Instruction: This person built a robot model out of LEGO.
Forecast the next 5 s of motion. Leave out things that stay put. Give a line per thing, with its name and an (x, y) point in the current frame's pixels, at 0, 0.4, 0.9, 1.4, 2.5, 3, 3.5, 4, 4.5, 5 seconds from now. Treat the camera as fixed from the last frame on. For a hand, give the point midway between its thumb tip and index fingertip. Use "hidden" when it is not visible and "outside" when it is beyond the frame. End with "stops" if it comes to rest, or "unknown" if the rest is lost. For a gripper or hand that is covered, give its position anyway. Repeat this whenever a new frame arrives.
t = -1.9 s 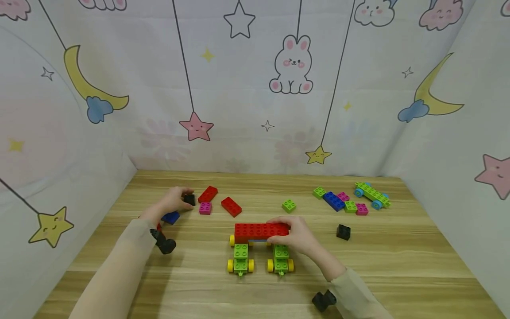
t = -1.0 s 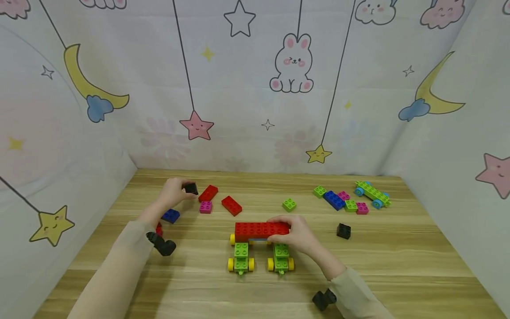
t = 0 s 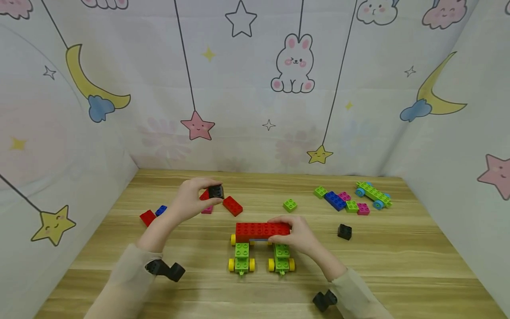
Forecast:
black square brick: (216, 191) (224, 200) (233, 216) (234, 223) stops
left hand: (219, 191) (227, 199) (236, 216) (237, 223) stops

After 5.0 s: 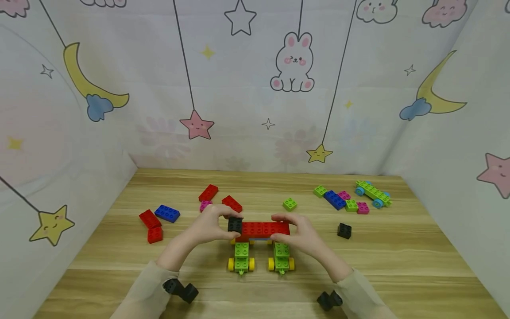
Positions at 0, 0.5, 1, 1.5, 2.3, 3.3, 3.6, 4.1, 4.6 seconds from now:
black square brick: (344, 230) (344, 230) (344, 230) (344, 230) (344, 230) (343, 228) (337, 222) (315, 215) (296, 219)
left hand: (237, 225) (237, 225) (237, 225) (237, 225) (247, 225) (249, 229) stops
right hand: (266, 225) (293, 216) (326, 215) (337, 217) (336, 226) (334, 226) (328, 220) (307, 213) (286, 218)

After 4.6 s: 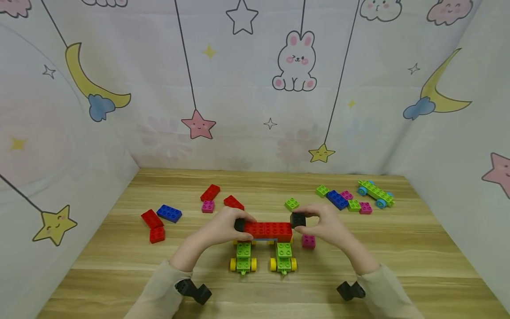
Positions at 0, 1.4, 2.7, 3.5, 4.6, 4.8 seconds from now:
right hand: (289, 219) (283, 223) (283, 224) (283, 225) (290, 204) (291, 198)

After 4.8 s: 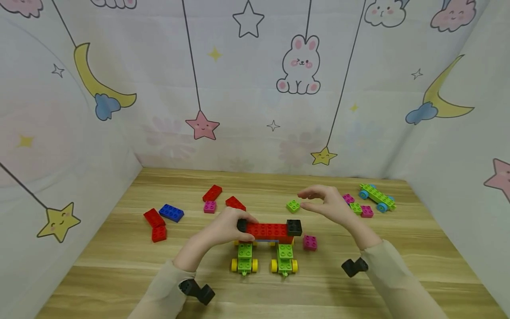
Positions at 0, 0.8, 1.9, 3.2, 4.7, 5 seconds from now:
lime green square brick: (293, 206) (293, 206) (293, 206) (294, 207) (265, 214) (262, 219)
right hand: (293, 200) (288, 191) (287, 203) (288, 204) (258, 214) (255, 219)

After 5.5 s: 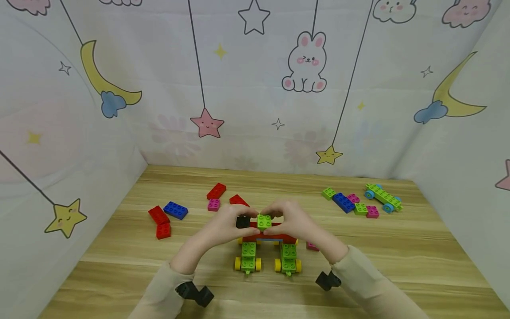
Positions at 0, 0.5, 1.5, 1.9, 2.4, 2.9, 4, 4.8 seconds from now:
right hand: (257, 222) (257, 224) (259, 224) (259, 225) (260, 225) (260, 225) (278, 202) (314, 175)

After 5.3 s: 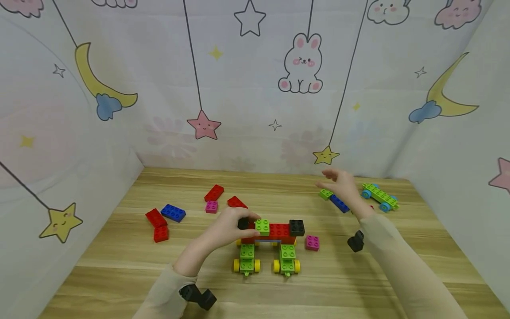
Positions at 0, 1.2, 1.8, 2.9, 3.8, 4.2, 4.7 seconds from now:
lime green square brick: (326, 193) (325, 191) (321, 192) (321, 193) (309, 186) (293, 196) (281, 215)
right hand: (313, 177) (317, 187) (314, 189) (313, 191) (299, 184) (285, 195) (271, 213)

